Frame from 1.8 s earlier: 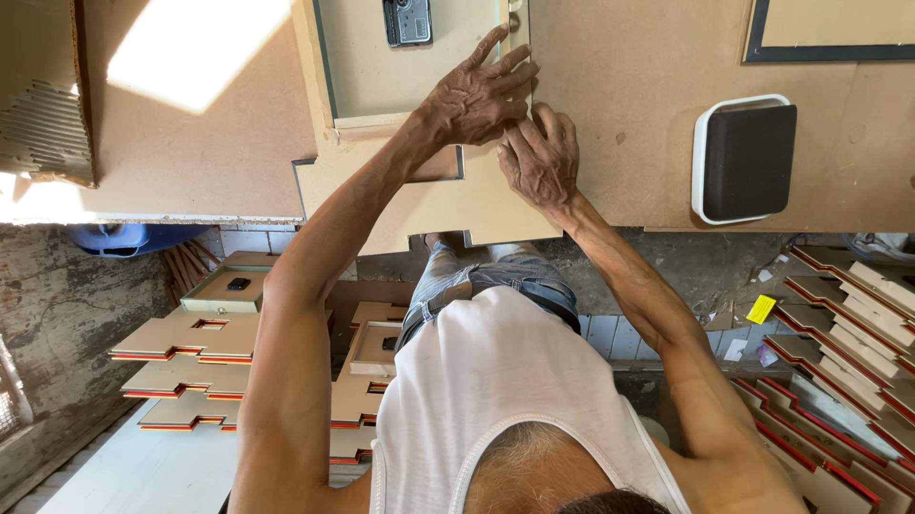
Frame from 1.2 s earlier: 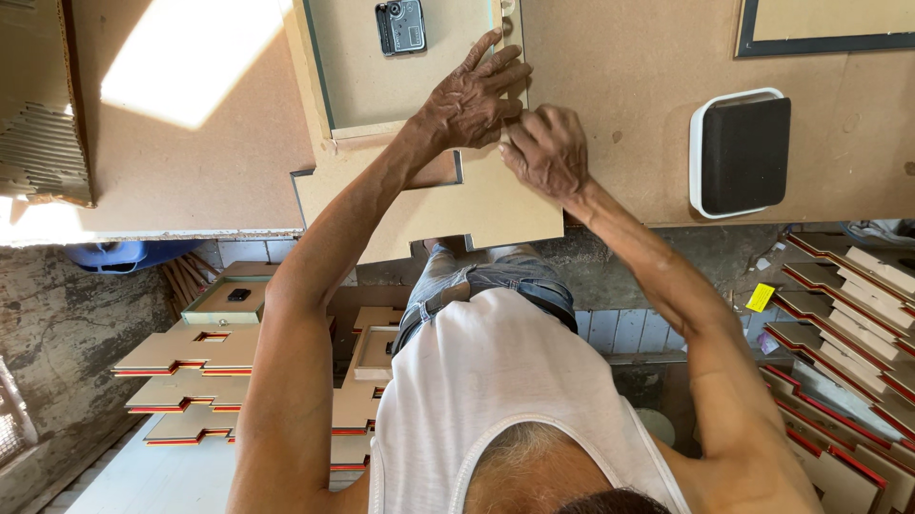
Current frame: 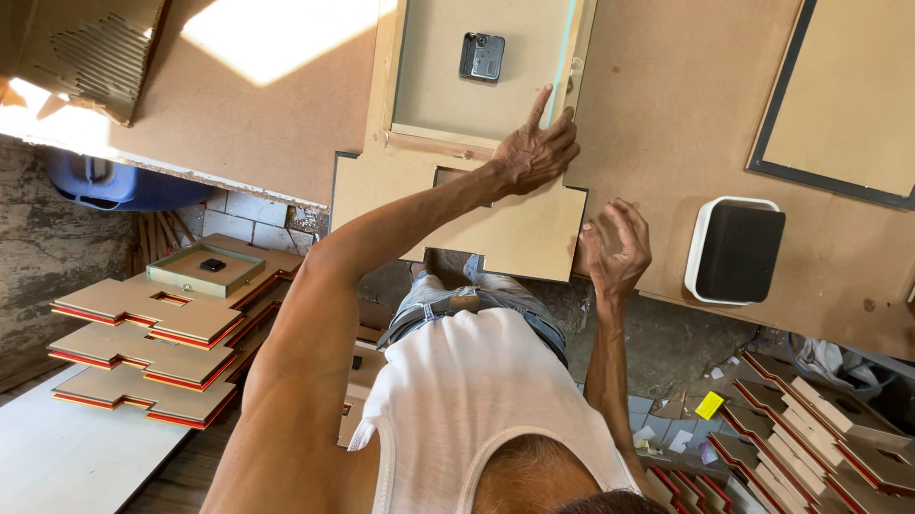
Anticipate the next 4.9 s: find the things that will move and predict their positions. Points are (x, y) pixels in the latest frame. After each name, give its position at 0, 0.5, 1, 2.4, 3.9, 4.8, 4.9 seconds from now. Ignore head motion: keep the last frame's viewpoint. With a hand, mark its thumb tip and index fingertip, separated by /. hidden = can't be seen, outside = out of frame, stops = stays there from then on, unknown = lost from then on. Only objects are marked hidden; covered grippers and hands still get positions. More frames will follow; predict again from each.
wooden photo-frame wall clock with tan and turquoise back box: (482, 57) (482, 57) (482, 57) (418, 92) (397, 345) (399, 391) (402, 390)
left hand: (559, 156)/(559, 142) (570, 155)/(575, 130) (569, 153)/(581, 135) (353, 229)/(365, 235) (459, 429)/(468, 413) (437, 342)/(427, 317) (438, 341)/(431, 316)
right hand: (586, 225)/(603, 209) (601, 216)/(611, 206) (585, 199)/(593, 187) (465, 244)/(447, 188) (506, 367)/(489, 353) (498, 392)/(474, 379) (501, 384)/(492, 372)

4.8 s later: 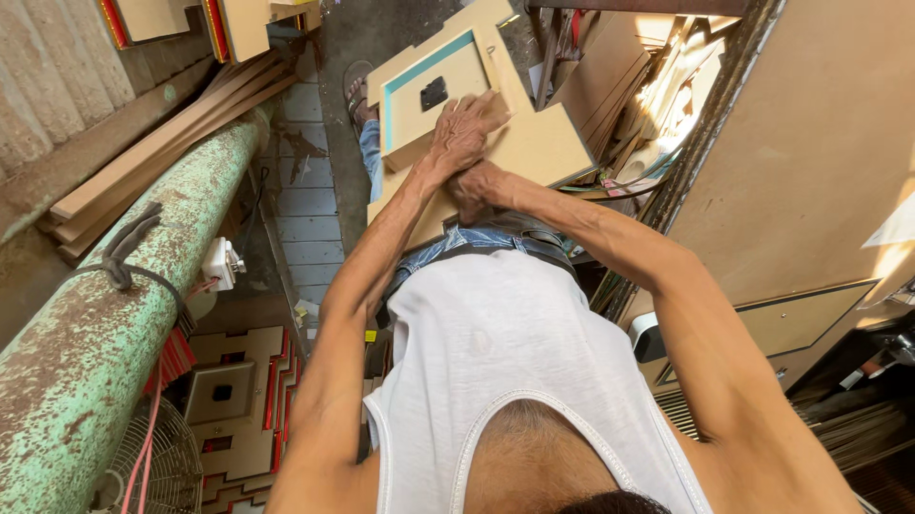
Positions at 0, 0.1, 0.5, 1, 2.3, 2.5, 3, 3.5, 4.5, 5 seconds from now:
wooden photo-frame wall clock with tan and turquoise back box: (433, 94) (426, 97) (426, 91) (440, 90) outside outside hidden hidden outside outside
left hand: (490, 124)/(524, 104) (488, 124)/(524, 109) (500, 135)/(519, 116) (496, 122)/(540, 100) (347, 251)/(350, 239) (372, 253)/(378, 259) (378, 255)/(387, 251) (367, 234)/(372, 233) (373, 36)/(379, 37) (362, 76)/(368, 86)
right hand: (446, 213)/(443, 179) (451, 211)/(455, 195) (458, 215)/(460, 199) (468, 215)/(474, 196) (456, 41)/(436, 46) (413, 16)/(393, 18) unknown

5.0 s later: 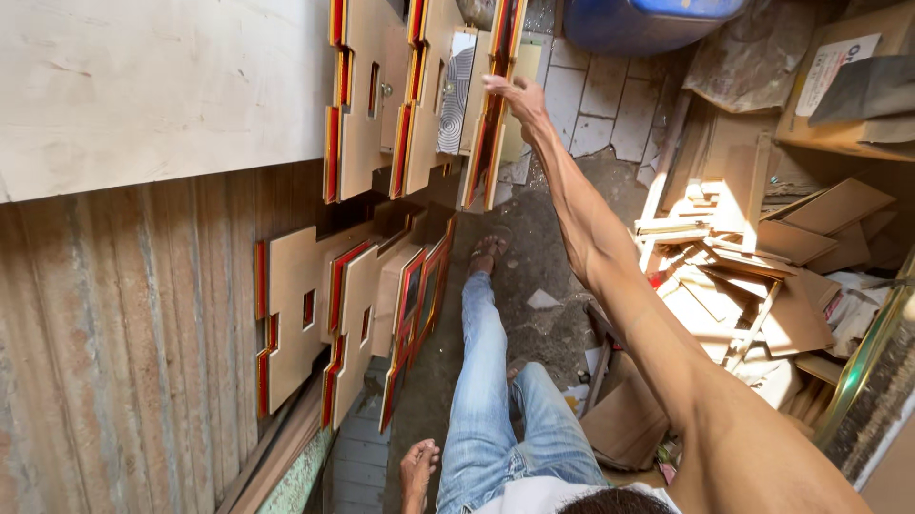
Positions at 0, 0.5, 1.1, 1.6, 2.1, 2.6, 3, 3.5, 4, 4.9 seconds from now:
red and gold photo-frame wall clock with green back box: (500, 100) (501, 80) (568, 140) (662, 409) outside outside outside outside stops
left hand: (435, 428)/(438, 428) (411, 379)/(416, 378) (431, 340)/(435, 336) (596, 270)/(584, 231) outside outside outside (899, 418)/(880, 378) outside outside
right hand: (473, 65)/(502, 50) (458, 75)/(482, 74) (555, 141)/(551, 137) outside outside outside outside outside outside outside

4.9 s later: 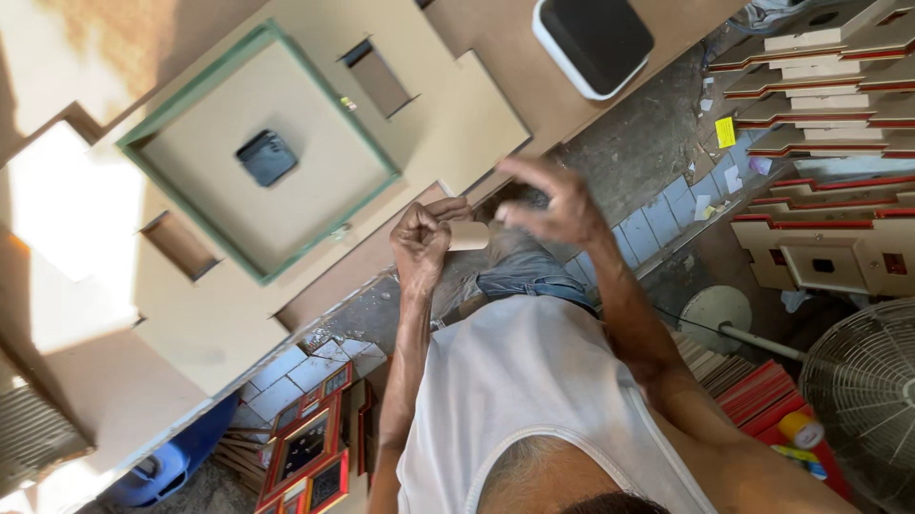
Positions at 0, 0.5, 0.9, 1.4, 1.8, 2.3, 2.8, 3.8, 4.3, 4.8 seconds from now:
black sponge pad: (596, 36) (582, 37) (599, 20) (606, 28) (630, 23) (591, 43) (593, 52) (595, 29) stops
curled strip of brown paper tape: (465, 236) hidden hidden hidden hidden hidden hidden (576, 90) (594, 90) (583, 89)
left hand: (443, 225)/(433, 231) (528, 155)/(529, 147) (569, 130)/(570, 78) (567, 133)/(570, 92) (562, 135)/(546, 99) (548, 139)/(531, 114) (521, 62)/(516, 28) (547, 31)/(567, 32) (592, 97)/(578, 62) (565, 87)/(557, 75)
right hand: (503, 212)/(506, 162) (582, 101)/(602, 24) (605, 76)/(617, 16) (638, 56)/(637, 8) (702, 18)/(647, 26) (645, 45)/(590, 63) (625, 110)/(646, 75) (577, 105)/(580, 56) (593, 86)/(590, 84) (595, 89)/(598, 58)

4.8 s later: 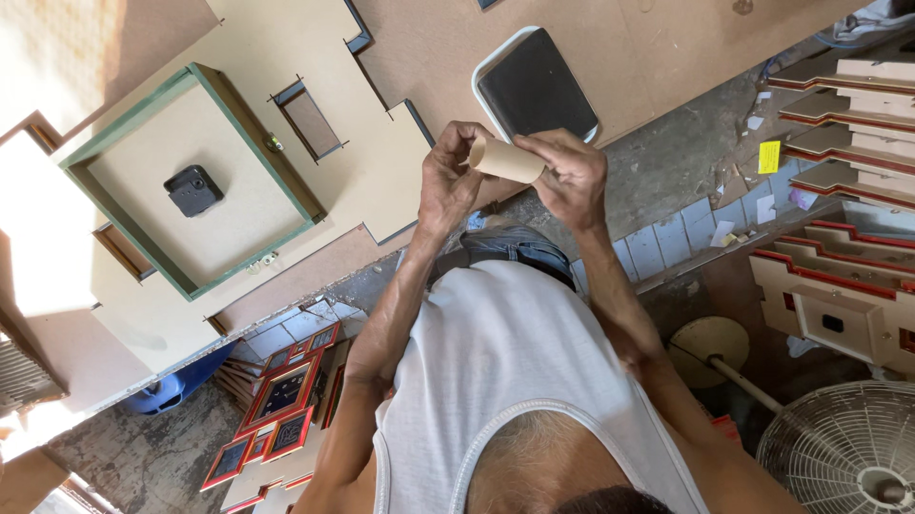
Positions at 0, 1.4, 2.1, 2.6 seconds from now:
curled strip of brown paper tape: (508, 160) (517, 74) stops
left hand: (493, 152)/(487, 139) (556, 171)/(554, 99) (560, 189)/(574, 109) (543, 190)/(530, 95)
right hand: (518, 164)/(521, 135) (560, 123)/(583, 105) (604, 140)/(617, 130) (587, 156)/(606, 129)

